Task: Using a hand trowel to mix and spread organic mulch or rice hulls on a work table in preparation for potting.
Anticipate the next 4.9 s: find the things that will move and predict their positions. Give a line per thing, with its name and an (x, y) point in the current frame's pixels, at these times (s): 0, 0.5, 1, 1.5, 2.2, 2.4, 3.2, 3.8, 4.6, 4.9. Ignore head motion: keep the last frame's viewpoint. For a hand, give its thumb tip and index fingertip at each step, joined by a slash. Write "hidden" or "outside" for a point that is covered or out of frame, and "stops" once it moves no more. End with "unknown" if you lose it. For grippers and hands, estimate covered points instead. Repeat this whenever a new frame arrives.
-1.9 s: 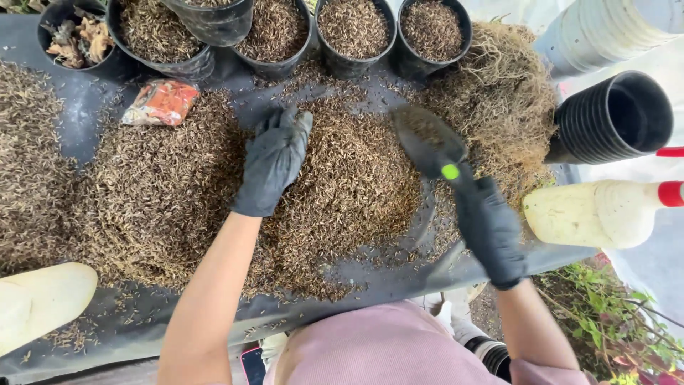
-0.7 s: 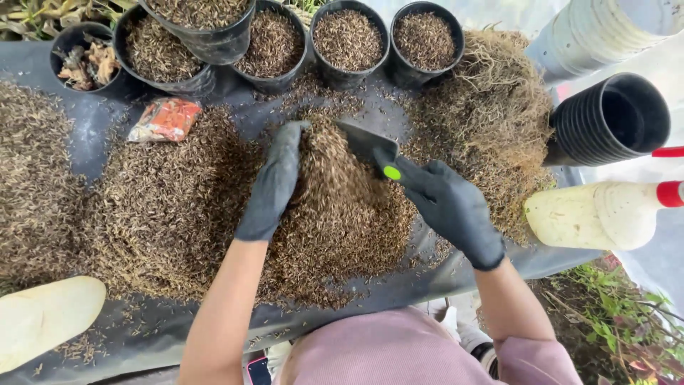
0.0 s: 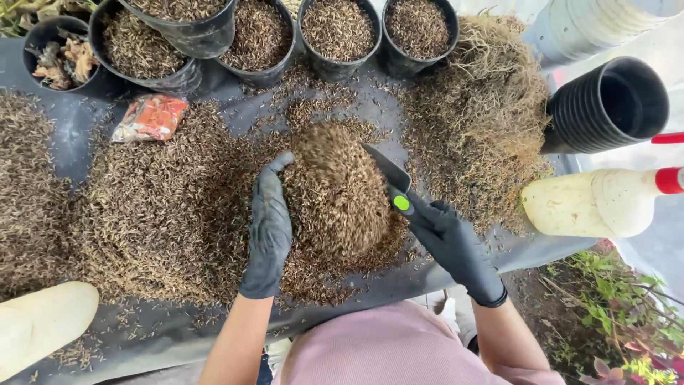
hand trowel with black and green handle: (397, 190) (398, 188) (385, 200) (394, 134) (404, 202) (398, 203) (399, 190) (368, 206) (368, 208) (425, 153)
left hand: (284, 157)/(287, 148) (326, 228)/(267, 175) (341, 236)/(281, 183) (342, 243)/(275, 187) (325, 239)/(271, 192) (337, 245)/(273, 192) (316, 240)/(271, 196) (321, 245)/(269, 198) (336, 242)/(265, 197) (330, 239)/(273, 195)
right hand: (410, 226)/(407, 195) (413, 240)/(422, 205) (410, 244)/(408, 213) (406, 182)/(403, 156) (426, 235)/(402, 239) (417, 251)/(396, 233) (418, 246)/(415, 213) (394, 254)/(393, 222) (413, 250)/(409, 216) (449, 202)/(453, 169)

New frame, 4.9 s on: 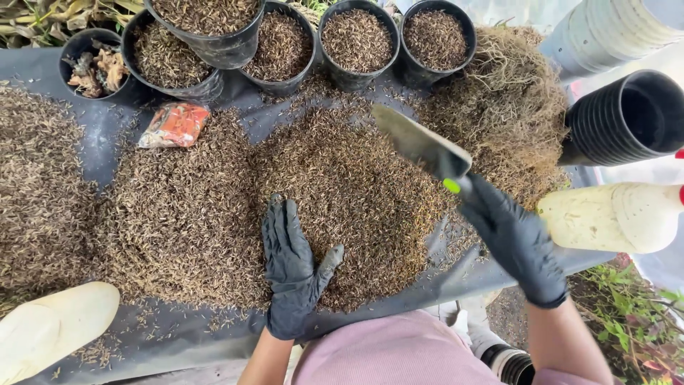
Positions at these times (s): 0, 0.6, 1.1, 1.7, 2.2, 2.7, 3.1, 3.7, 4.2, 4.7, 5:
hand trowel with black and green handle: (440, 163) (369, 146) (369, 157) (402, 191) (459, 214) (417, 216) (436, 153) (382, 202) (364, 234) (359, 153) (354, 124)
left hand: (344, 247)/(289, 202) (348, 252)/(272, 206) (336, 259)/(267, 210) (276, 182)/(290, 163) (307, 230)/(281, 185) (323, 249)/(272, 200) (344, 248)/(285, 195) (322, 237)/(265, 196) (333, 239)/(267, 203) (330, 240)/(291, 203) (330, 239)/(291, 202)
right hand: (464, 213)/(468, 180) (407, 157)/(404, 151) (419, 169)/(401, 157) (407, 225)/(407, 203) (485, 274)/(467, 241) (426, 276)/(423, 234) (418, 205)/(427, 176) (408, 266)/(410, 221) (404, 270)/(395, 242) (406, 177)/(375, 157) (384, 152)/(364, 128)

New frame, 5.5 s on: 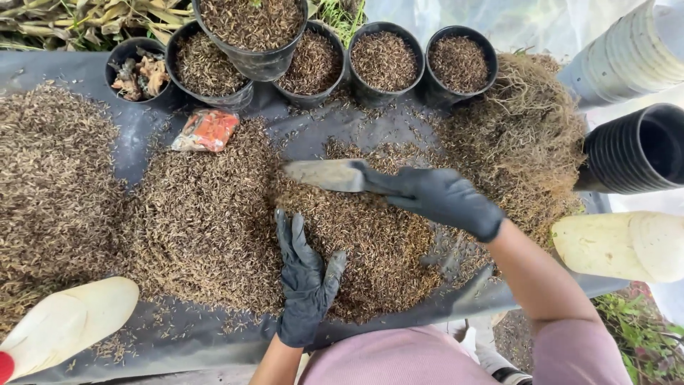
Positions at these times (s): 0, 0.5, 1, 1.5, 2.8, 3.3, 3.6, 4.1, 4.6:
hand trowel with black and green handle: (348, 176) (413, 206) (453, 197) (423, 230) (460, 210) (475, 210) (419, 233) (428, 215) (397, 203)
left hand: (340, 250)/(296, 215) (342, 248)/(301, 209) (323, 244)/(294, 205) (342, 252)/(304, 205) (419, 315)/(434, 268) (341, 210)/(348, 174) (315, 196)/(310, 168) (307, 215)/(323, 165) (302, 152)/(314, 139)
right hand: (402, 181)/(357, 183) (433, 227)/(409, 218) (463, 261)/(467, 219) (435, 286)/(431, 246) (466, 269)/(480, 229) (496, 248)/(471, 237) (434, 279)/(423, 244) (438, 282)/(447, 232) (411, 254)/(410, 217)

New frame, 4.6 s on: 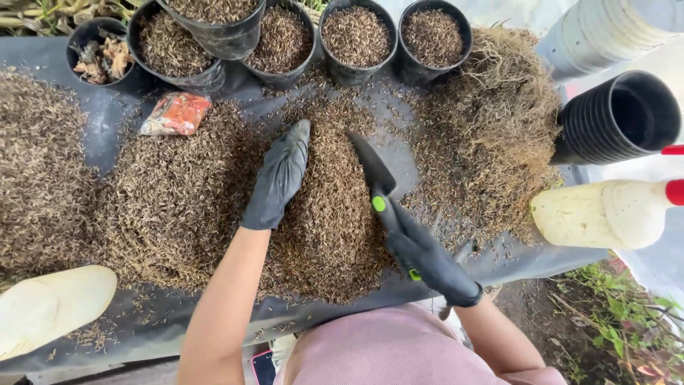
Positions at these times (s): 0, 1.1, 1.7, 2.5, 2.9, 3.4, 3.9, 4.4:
hand trowel with black and green handle: (377, 186) (421, 174) (382, 207) (411, 190) (422, 156) (368, 143) (342, 120) (383, 149)
left hand: (283, 140)/(295, 126) (278, 162)/(294, 139) (303, 224)/(270, 182) (357, 253)/(284, 197) (352, 255)/(280, 202) (350, 249)/(280, 204) (348, 247)/(279, 203) (346, 250)/(275, 211)
right hand: (391, 236)/(391, 200) (429, 246)/(435, 201) (402, 266)/(398, 236) (428, 219)/(411, 219) (444, 200)/(450, 187) (402, 165)/(393, 142) (397, 120)/(352, 115) (451, 147)/(407, 140)

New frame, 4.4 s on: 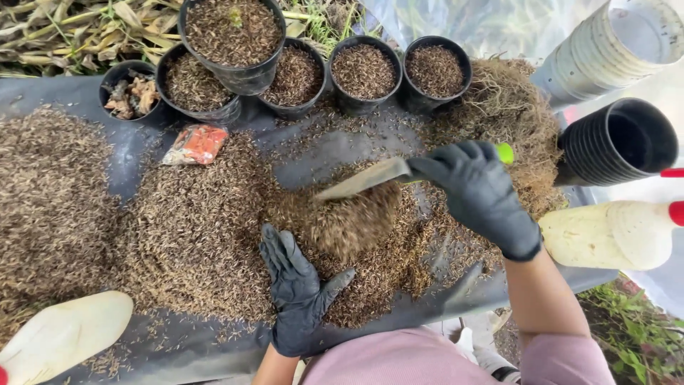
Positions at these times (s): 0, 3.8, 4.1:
hand trowel with black and green handle: (387, 172) (427, 196) (439, 212)
left hand: (354, 271)/(285, 234) (337, 261)/(295, 223) (339, 262)/(295, 224)
right hand: (453, 169)/(411, 164) (442, 235)/(437, 217) (459, 261)/(447, 244)

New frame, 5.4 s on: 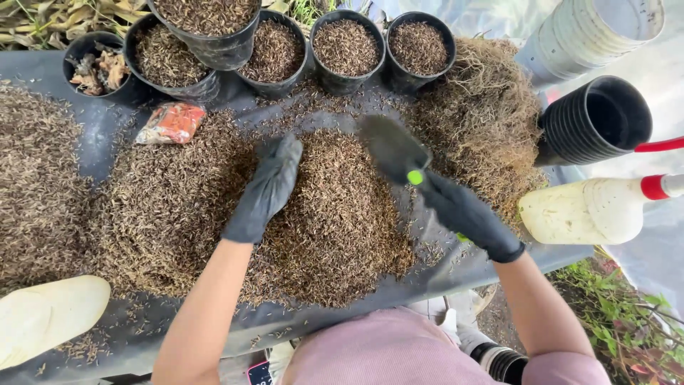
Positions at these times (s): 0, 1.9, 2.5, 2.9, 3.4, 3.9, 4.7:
hand trowel with black and green handle: (406, 164) (399, 244) (460, 195) (404, 201) (428, 138) (395, 164) (397, 186)
left hand: (268, 156)/(287, 140) (272, 205)/(273, 165) (262, 187)/(269, 151) (263, 196)/(271, 176) (269, 138)/(283, 122) (258, 137)/(288, 128) (333, 196)/(320, 157)
right hand: (416, 202)/(410, 176) (414, 222)/(411, 220) (464, 224)/(468, 220) (409, 230)/(406, 227) (433, 175)/(439, 171) (417, 202)/(419, 186) (401, 236)/(403, 203)

